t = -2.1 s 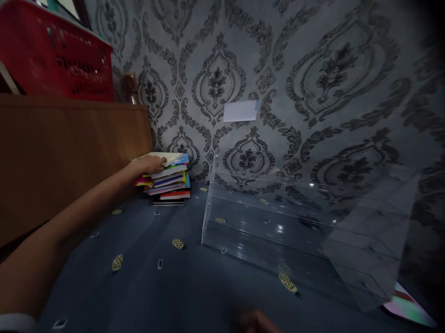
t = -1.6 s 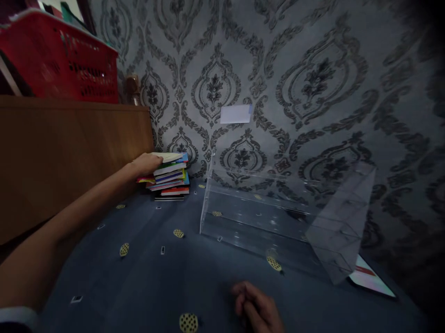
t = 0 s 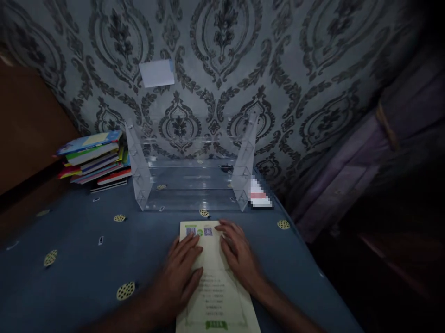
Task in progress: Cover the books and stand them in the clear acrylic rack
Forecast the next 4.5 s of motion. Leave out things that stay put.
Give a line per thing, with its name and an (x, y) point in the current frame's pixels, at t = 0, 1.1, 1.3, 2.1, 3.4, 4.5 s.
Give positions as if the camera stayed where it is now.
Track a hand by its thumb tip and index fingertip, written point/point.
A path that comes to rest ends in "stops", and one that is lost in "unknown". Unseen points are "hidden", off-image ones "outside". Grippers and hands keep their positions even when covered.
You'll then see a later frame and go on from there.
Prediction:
left hand: (195, 269)/(202, 249) (192, 252)/(192, 229) (192, 250)/(192, 230) (192, 253)/(192, 231) (196, 244)/(195, 222) (196, 241)/(198, 221)
right hand: (221, 237)/(212, 229) (222, 240)/(214, 230) (223, 240)/(214, 230) (220, 244)/(217, 225) (216, 236)/(212, 220) (219, 238)/(215, 224)

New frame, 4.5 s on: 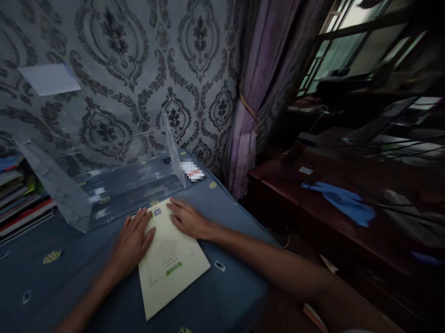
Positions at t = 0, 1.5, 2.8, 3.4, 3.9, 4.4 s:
cream and green paperback book: (167, 252) (165, 241) (162, 243) (164, 248) (162, 263) (162, 262)
left hand: (153, 229)/(152, 214) (199, 291)/(210, 258) (196, 288)/(208, 269) (188, 296)/(182, 254) outside/(176, 276) (156, 237)/(151, 220)
right hand: (171, 217)/(167, 208) (176, 210)/(168, 201) (160, 222)/(156, 208) (171, 241)/(164, 223) (177, 280)/(169, 250) (180, 327)/(169, 273)

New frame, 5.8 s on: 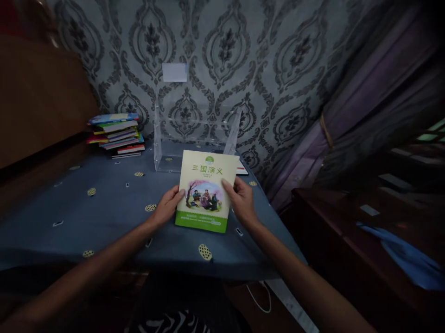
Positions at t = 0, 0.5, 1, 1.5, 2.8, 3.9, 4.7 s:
cream and green paperback book: (205, 191) (203, 203) (203, 203) (205, 205) (202, 206) stops
left hand: (188, 189)/(192, 189) (182, 190)/(184, 189) (185, 184)/(188, 181) (202, 185)/(205, 182) (215, 190)/(221, 189) (197, 182)/(200, 181) (212, 183)/(218, 181)
right hand: (222, 180)/(219, 180) (213, 190)/(214, 182) (215, 192)/(212, 186) (216, 192)/(211, 186) (218, 199)/(214, 191) (214, 189)/(211, 182) (215, 189)/(210, 182)

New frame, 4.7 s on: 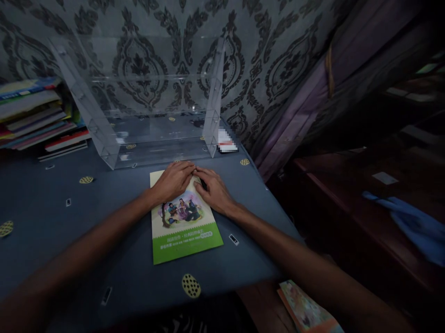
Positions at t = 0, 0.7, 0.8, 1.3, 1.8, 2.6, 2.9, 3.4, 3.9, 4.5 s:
cream and green paperback book: (182, 211) (180, 209) (180, 209) (179, 210) (180, 210) (176, 199) (176, 198) (174, 199) (170, 201) (171, 197)
left hand: (191, 175)/(198, 170) (195, 188)/(202, 181) (196, 193)/(204, 185) (205, 221)/(214, 211) (210, 260)/(221, 237) (203, 239)/(215, 223) (202, 243)/(214, 229) (178, 255)/(195, 241) (141, 263)/(165, 247) (143, 255)/(161, 245)
right hand: (195, 183)/(189, 173) (202, 195)/(193, 185) (204, 200)/(195, 190) (215, 229)/(203, 217) (219, 253)/(210, 238) (216, 233)/(204, 226) (218, 240)/(206, 234) (218, 244)/(207, 240) (207, 225)/(212, 241) (150, 244)/(140, 227)

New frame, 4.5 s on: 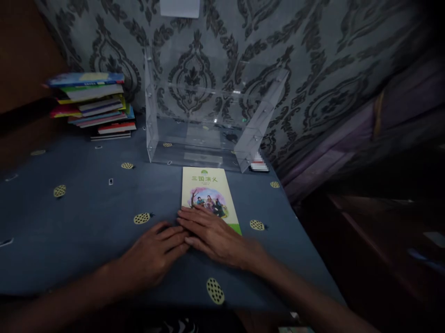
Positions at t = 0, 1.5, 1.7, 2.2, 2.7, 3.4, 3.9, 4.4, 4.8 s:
cream and green paperback book: (208, 201) (205, 207) (206, 207) (205, 207) (207, 206) (204, 206) (192, 209) (190, 210) (192, 213)
left hand: (176, 248)/(192, 244) (188, 180)/(195, 173) (188, 181)/(195, 173) (187, 180)/(195, 173) (188, 180)/(193, 172) (186, 178)/(194, 172) (191, 180)/(196, 173) (201, 186)/(206, 177) (201, 190)/(206, 179)
right hand: (184, 240)/(174, 221) (213, 183)/(209, 172) (214, 183)/(210, 172) (214, 183)/(211, 172) (217, 183)/(215, 173) (233, 185)/(225, 179) (229, 187)/(222, 177) (228, 190)/(221, 182) (224, 199)/(218, 188)

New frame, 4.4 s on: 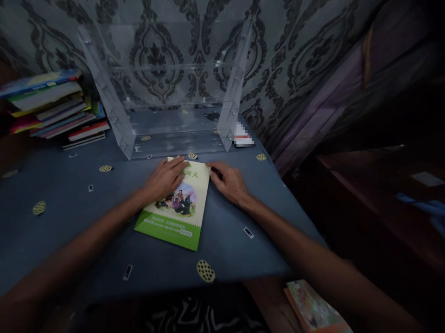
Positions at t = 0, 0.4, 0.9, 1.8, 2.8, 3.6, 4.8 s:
cream and green paperback book: (177, 200) (178, 203) (181, 210) (181, 208) (183, 209) (182, 206) (180, 208)
left hand: (183, 174)/(188, 164) (183, 178)/(188, 166) (165, 178)/(173, 165) (166, 179)/(167, 170) (181, 172)/(187, 166) (202, 198)/(210, 188) (201, 268)/(223, 258)
right hand: (210, 173)/(203, 166) (208, 182)/(201, 173) (199, 224)/(202, 194) (200, 214)/(200, 185) (200, 181)/(195, 168) (211, 177)/(203, 166) (206, 213)/(198, 197)

